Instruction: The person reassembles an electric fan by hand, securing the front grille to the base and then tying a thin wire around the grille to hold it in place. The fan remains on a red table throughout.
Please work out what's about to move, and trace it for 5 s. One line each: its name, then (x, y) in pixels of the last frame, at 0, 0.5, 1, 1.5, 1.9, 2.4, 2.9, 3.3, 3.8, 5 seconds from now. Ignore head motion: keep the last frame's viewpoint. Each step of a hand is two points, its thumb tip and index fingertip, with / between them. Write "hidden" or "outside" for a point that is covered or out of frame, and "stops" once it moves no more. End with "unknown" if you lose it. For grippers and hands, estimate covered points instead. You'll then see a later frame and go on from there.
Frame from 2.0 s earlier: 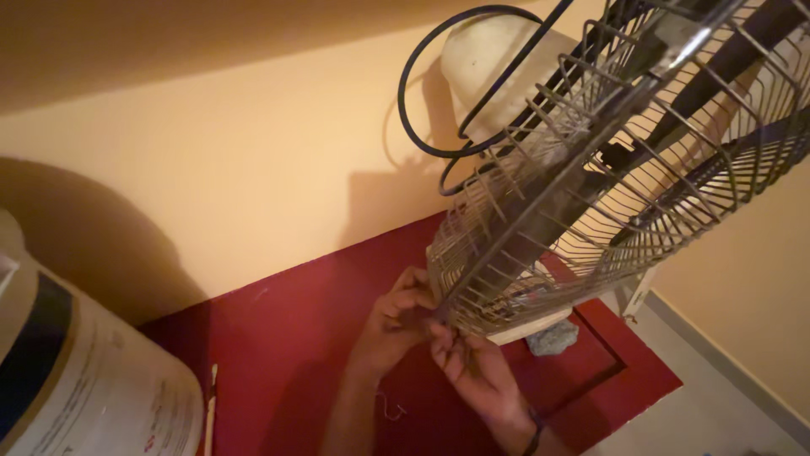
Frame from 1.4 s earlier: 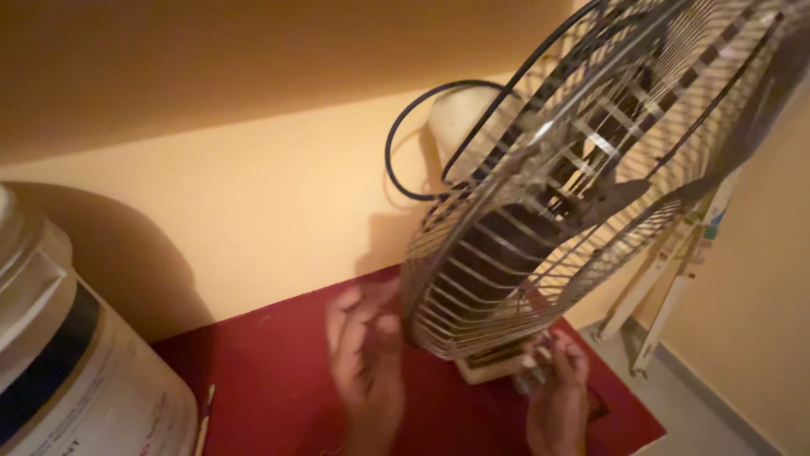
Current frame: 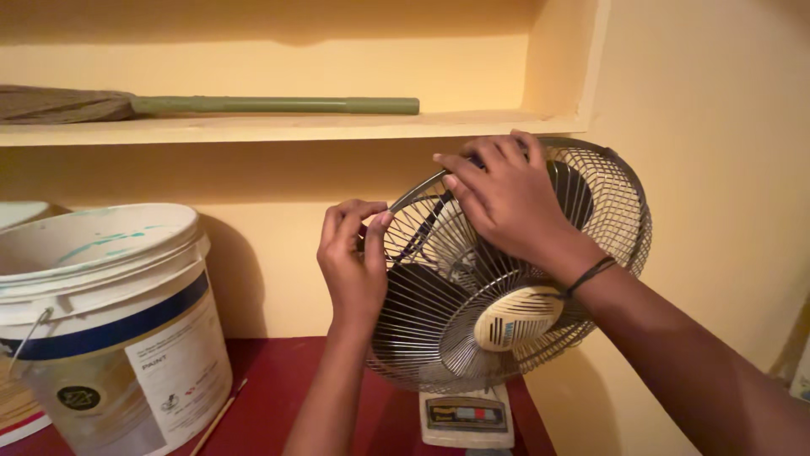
left hand: (384, 215)/(383, 208) (363, 190)/(350, 181) (554, 155)/(550, 140) (556, 144)/(543, 143) (554, 147)/(543, 146) (556, 145)/(543, 146) (562, 153)/(530, 148) (595, 227)/(586, 178) (566, 356)/(519, 306) (548, 377)/(519, 331)
right hand: (452, 183)/(441, 157) (561, 196)/(581, 148) (614, 195)/(619, 165) (567, 228)/(620, 171) (580, 219)/(622, 173) (588, 205)/(617, 169) (672, 303)/(658, 288) (628, 361)/(637, 337) (579, 368)/(643, 342) (589, 393)/(589, 374)

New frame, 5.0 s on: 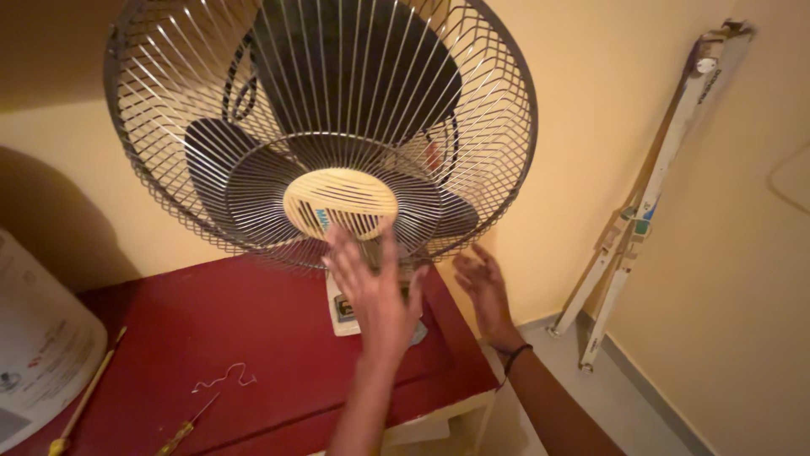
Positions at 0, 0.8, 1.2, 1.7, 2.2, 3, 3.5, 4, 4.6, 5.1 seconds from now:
left hand: (422, 260)/(378, 218) (299, 309)/(305, 297) (258, 285)/(268, 270) (308, 281)/(303, 270) (312, 276)/(306, 278) (317, 288)/(312, 284) (318, 286)/(311, 284) (316, 285)/(311, 278) (304, 285)/(309, 283) (308, 284)/(314, 278)
right hand: (473, 264)/(474, 246) (428, 278)/(387, 275) (415, 280)/(385, 279) (408, 286)/(400, 286) (397, 285)/(396, 276) (399, 288)/(399, 276) (397, 290)/(395, 282) (374, 286)/(368, 276) (358, 292)/(349, 292) (347, 276)/(338, 277)

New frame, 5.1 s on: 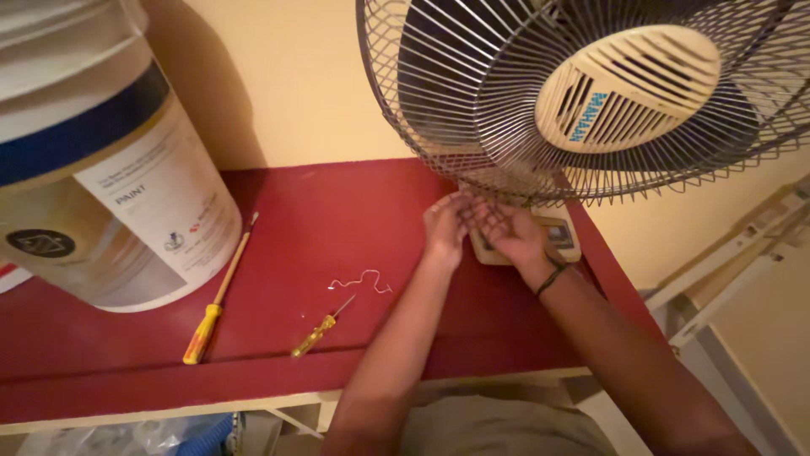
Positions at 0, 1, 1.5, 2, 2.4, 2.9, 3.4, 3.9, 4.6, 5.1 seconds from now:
left hand: (465, 198)/(471, 192) (458, 193)/(465, 194) (462, 200)/(464, 197) (472, 198)/(469, 196) (475, 197)/(469, 191) (476, 203)/(474, 185) (467, 205)/(467, 200) (468, 207)/(466, 196) (473, 219)/(471, 215) (524, 256)/(522, 248)
right hand: (495, 199)/(485, 197) (494, 204)/(484, 198) (491, 208)/(488, 206) (497, 206)/(489, 204) (497, 209)/(492, 209) (500, 212)/(499, 213) (511, 213)/(509, 215) (516, 217)/(510, 214) (600, 236)/(582, 228) (658, 204)/(651, 182)

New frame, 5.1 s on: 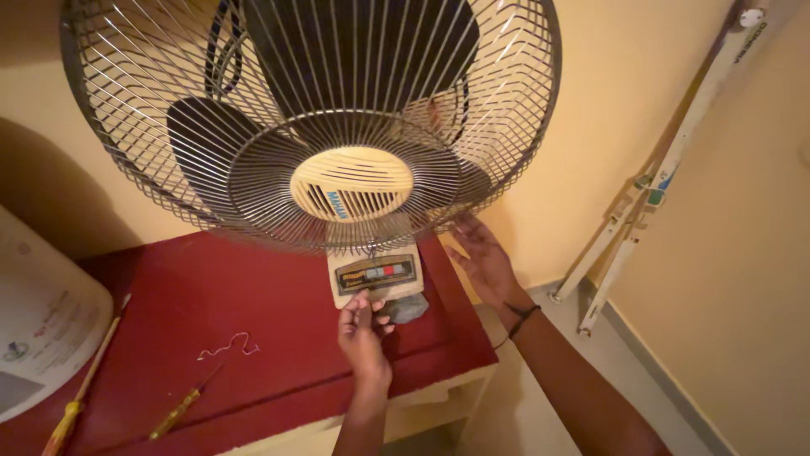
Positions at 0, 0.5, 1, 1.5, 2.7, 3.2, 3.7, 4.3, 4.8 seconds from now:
left hand: (363, 302)/(365, 294) (337, 343)/(340, 334) (312, 335)/(317, 324) (220, 260)/(225, 242) (73, 154)/(64, 117) outside outside outside outside
right hand: (469, 237)/(465, 218) (417, 256)/(419, 245) (415, 255)/(399, 247) (353, 290)/(346, 283) (387, 244)/(439, 231) (145, 78)/outside (166, 21)/outside outside (538, 33)/outside

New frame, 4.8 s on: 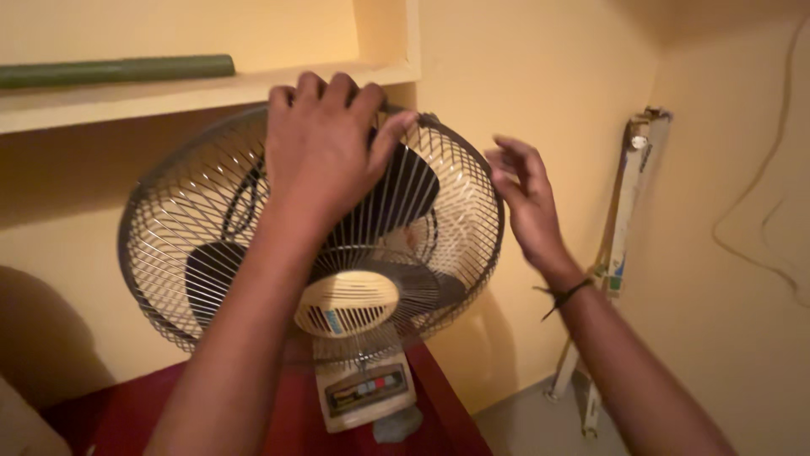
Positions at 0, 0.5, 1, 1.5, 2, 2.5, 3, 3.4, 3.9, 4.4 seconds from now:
left hand: (412, 115)/(372, 100) (404, 112)/(365, 98) (396, 323)/(377, 279) outside/(270, 439) outside/(297, 438) outside outside outside outside outside
right hand: (496, 174)/(499, 146) (501, 269)/(482, 259) (391, 427)/(385, 402) outside/(325, 432) outside/(330, 433) outside/(337, 441) outside outside stops

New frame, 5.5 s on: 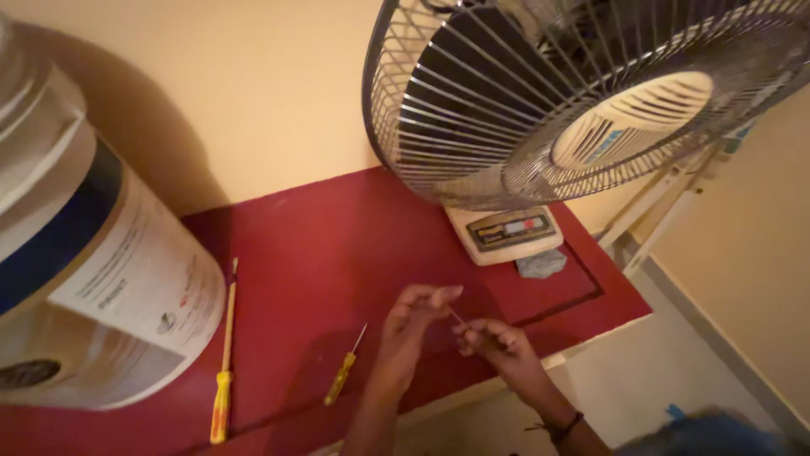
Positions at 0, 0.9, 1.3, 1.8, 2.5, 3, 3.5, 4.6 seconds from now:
thin bent wire: (456, 317) (514, 327) (562, 307) (628, 172) outside outside outside outside
left hand: (432, 302)/(444, 298) (510, 303)/(499, 271) (583, 314)/(578, 308) (669, 171)/(661, 158) outside outside outside outside
right hand: (474, 335)/(460, 334) (537, 329)/(533, 319) (587, 305)/(578, 280) (720, 171)/(712, 127) outside outside outside outside

